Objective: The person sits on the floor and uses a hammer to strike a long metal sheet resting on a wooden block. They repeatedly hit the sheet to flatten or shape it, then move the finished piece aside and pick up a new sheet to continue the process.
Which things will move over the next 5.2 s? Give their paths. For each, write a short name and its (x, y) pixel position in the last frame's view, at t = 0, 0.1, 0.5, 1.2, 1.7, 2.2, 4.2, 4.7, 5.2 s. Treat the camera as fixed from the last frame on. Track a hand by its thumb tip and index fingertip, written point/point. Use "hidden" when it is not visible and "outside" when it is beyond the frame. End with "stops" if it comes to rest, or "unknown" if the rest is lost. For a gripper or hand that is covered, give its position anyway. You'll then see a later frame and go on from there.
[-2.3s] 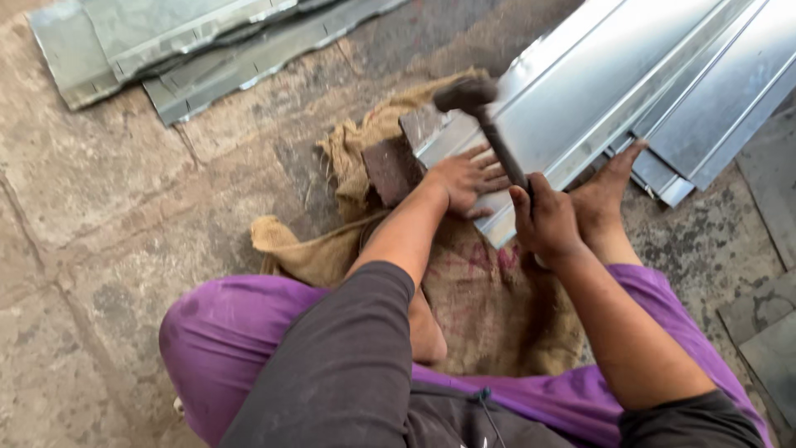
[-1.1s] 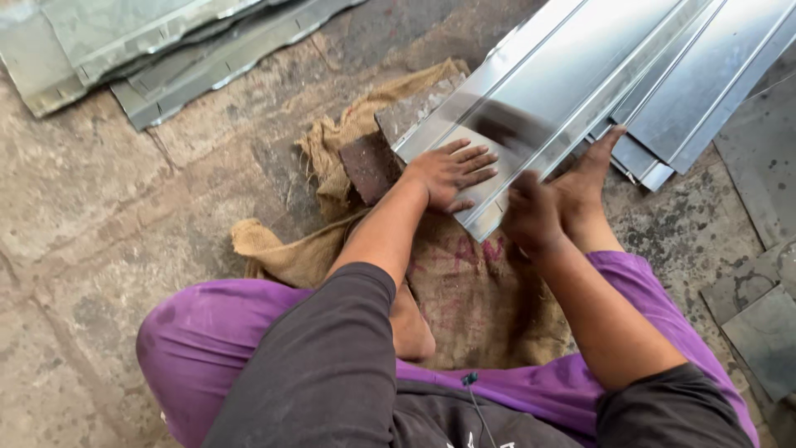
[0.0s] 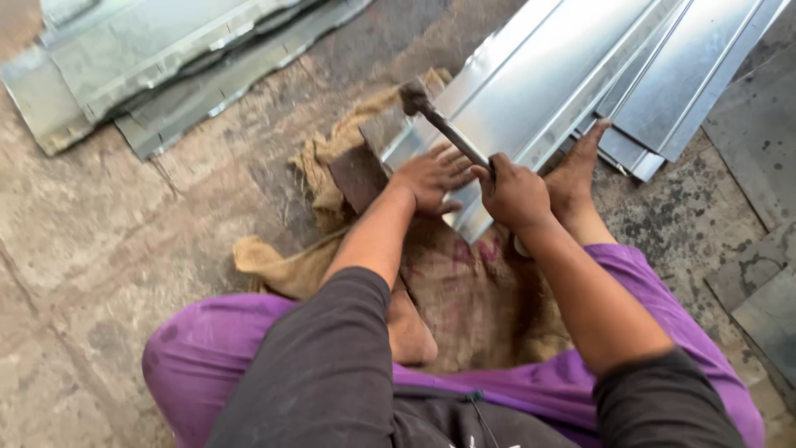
ball-peen hammer: (450, 132) (452, 121) (443, 129) (561, 229) (499, 243) (492, 260) (724, 215) (518, 165) (434, 227)
long galvanized metal sheet: (537, 90) (541, 95) (541, 95) (525, 93) (528, 92) (509, 73) (564, 53) (561, 51) (558, 53)
left hand: (458, 211)/(477, 172) (459, 212)/(480, 172) (461, 212)/(474, 172) (456, 201)/(468, 165) (424, 200)/(419, 211) (385, 162)/(383, 168) (367, 123)/(356, 133) (369, 120)/(354, 128) (373, 119)/(356, 124)
right hand: (479, 175)/(494, 174) (481, 174)/(490, 172) (475, 178)/(488, 177) (549, 256)/(552, 272) (497, 261)/(499, 271) (490, 279)/(494, 285) (666, 232)/(643, 241) (496, 247)/(495, 252) (449, 258)/(454, 258)

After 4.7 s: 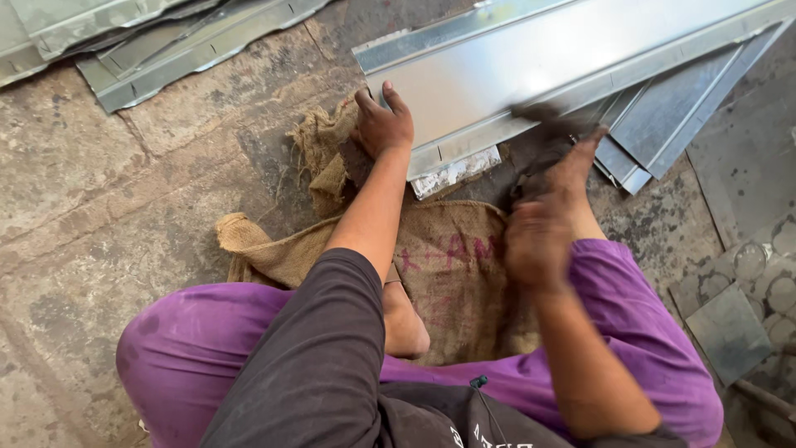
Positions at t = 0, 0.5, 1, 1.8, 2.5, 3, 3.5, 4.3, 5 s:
ball-peen hammer: (545, 156) (451, 208) (455, 215) (451, 210) (605, 203) (569, 178) (507, 206) (489, 202) (486, 182)
long galvanized metal sheet: (591, 50) (587, 51) (588, 52) (589, 56) (587, 66) (584, 66) (573, 71) (535, 85) (514, 74)
left hand: (386, 87)/(364, 93) (390, 87)/(366, 90) (387, 93)/(367, 93) (381, 98)/(364, 97) (381, 93)/(364, 97) (379, 91)/(361, 96) (379, 89)/(364, 96) (299, 96)/(289, 113) (284, 111)/(261, 130)
right hand: (511, 234)/(507, 239) (463, 240)/(466, 241) (461, 249)/(465, 248) (458, 237)/(463, 236) (550, 247)/(544, 239) (525, 227)/(520, 226) (494, 229)/(492, 225) (489, 224)/(484, 241) (483, 205)/(492, 217)

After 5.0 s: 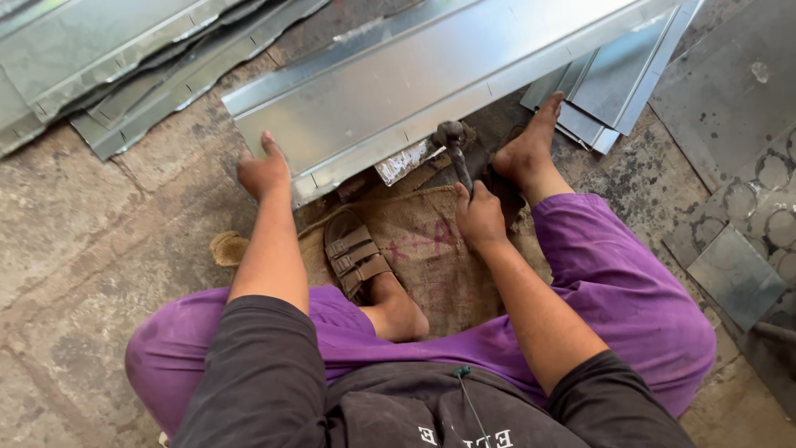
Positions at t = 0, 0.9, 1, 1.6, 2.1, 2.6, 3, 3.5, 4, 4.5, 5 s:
ball-peen hammer: (459, 162) (430, 154) (462, 121) (473, 121) (449, 157) (453, 147) (644, 208) (512, 171) (562, 211) (591, 177) (440, 170)
long galvanized metal sheet: (466, 62) (462, 47) (468, 47) (475, 48) (466, 59) (460, 47) (471, 61) (470, 55) (466, 61) (466, 58) (471, 57)
right hand: (460, 183)/(471, 194) (444, 177)/(451, 179) (484, 151)/(478, 166) (474, 164)/(469, 173) (455, 168)/(461, 175) (464, 168)/(463, 165) (531, 190)/(509, 176) (462, 193)/(454, 188) (489, 204)/(475, 188) (504, 186)/(493, 178) (444, 192)/(454, 191)

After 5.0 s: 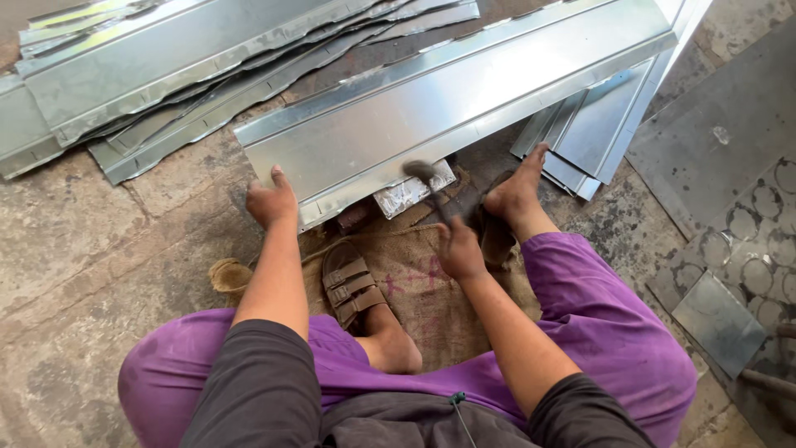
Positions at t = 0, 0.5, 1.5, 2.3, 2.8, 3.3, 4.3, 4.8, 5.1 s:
ball-peen hammer: (437, 202) (443, 191) (451, 190) (717, 234) (652, 109) (498, 126) (461, 183) (554, 227) (461, 148)
long galvanized metal sheet: (463, 100) (450, 97) (394, 131) (411, 117) (406, 119) (407, 119) (407, 116) (408, 112) (393, 122)
left hand: (276, 167)/(267, 183) (265, 162)/(258, 181) (347, 211)/(333, 164) (307, 205)/(334, 170) (305, 205)/(333, 165) (304, 202)/(329, 164) (299, 218)/(323, 161) (298, 223)/(317, 159) (299, 224)/(311, 160)
right hand: (440, 221)/(450, 221) (447, 220)/(456, 230) (455, 216)/(463, 226) (645, 231)/(602, 201) (572, 188)/(546, 178) (496, 195)/(486, 191) (459, 206)/(467, 198) (501, 205)/(501, 199) (464, 194)/(464, 199)

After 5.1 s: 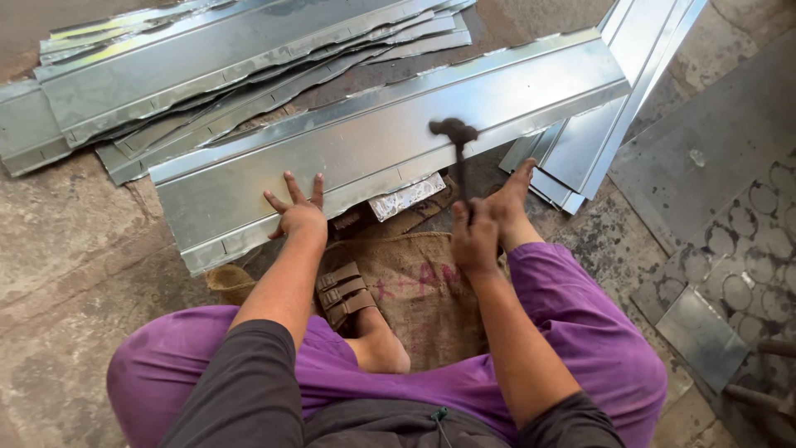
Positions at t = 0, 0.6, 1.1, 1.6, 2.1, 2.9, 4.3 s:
ball-peen hammer: (460, 164) (511, 165) (485, 179) (434, 203) (429, 211) (691, 238) (570, 264)
long galvanized metal sheet: (398, 142) (396, 148) (402, 136) (416, 136) (378, 150) (351, 160) (370, 151)
left hand: (304, 232)/(319, 173) (300, 241)/(321, 176) (306, 231)/(321, 175) (312, 226)/(323, 174) (237, 247)/(241, 191) (336, 208)/(366, 182) (334, 220)/(366, 182)
right hand: (462, 207)/(463, 213) (481, 222)/(472, 224) (462, 223)/(459, 228) (441, 229)/(450, 229) (432, 237)/(440, 245) (638, 210)/(626, 194) (492, 226)/(494, 216)

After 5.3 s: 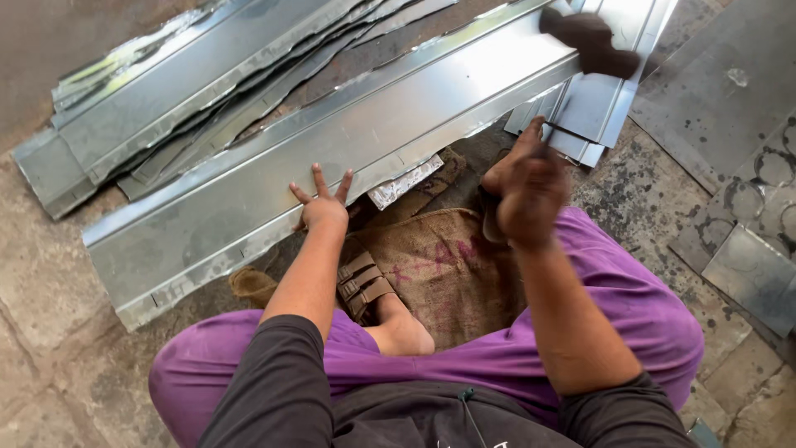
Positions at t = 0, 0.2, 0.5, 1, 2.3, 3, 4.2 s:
ball-peen hammer: (566, 93) (538, 213) (481, 128) (433, 166) (478, 233) (442, 267) (442, 267)
long galvanized metal sheet: (348, 139) (351, 145) (345, 144) (346, 144) (347, 150) (347, 153) (95, 48)
left hand: (320, 228)/(348, 170) (320, 228)/(349, 169) (324, 227)/(348, 170) (323, 227)/(348, 170) (313, 215)/(326, 179) (289, 221)/(315, 192) (116, 117)/(36, 19)
right hand: (531, 173)/(515, 174) (493, 204)/(493, 205) (480, 189)/(478, 194) (451, 212)/(458, 211) (465, 257)/(471, 260) (435, 143)/(413, 121) (316, 5)/outside

